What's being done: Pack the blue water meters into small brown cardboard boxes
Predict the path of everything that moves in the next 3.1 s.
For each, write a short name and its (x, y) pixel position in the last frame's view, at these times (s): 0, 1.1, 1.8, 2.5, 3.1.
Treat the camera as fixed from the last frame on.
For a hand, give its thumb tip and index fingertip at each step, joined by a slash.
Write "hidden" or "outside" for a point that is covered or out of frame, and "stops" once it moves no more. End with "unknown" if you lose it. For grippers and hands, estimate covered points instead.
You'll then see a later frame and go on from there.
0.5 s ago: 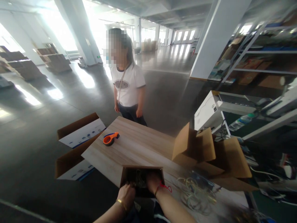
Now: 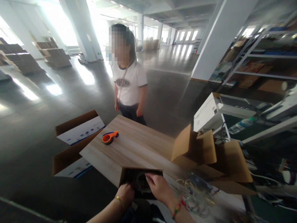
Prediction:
left hand: (129, 192)/(132, 192) (133, 166)/(129, 159) (123, 174)/(135, 176) (134, 200)/(141, 174) (137, 199)/(142, 177)
right hand: (150, 177)/(147, 179) (155, 174)/(158, 165) (169, 185)/(155, 176) (154, 203)/(145, 180) (149, 203)/(146, 185)

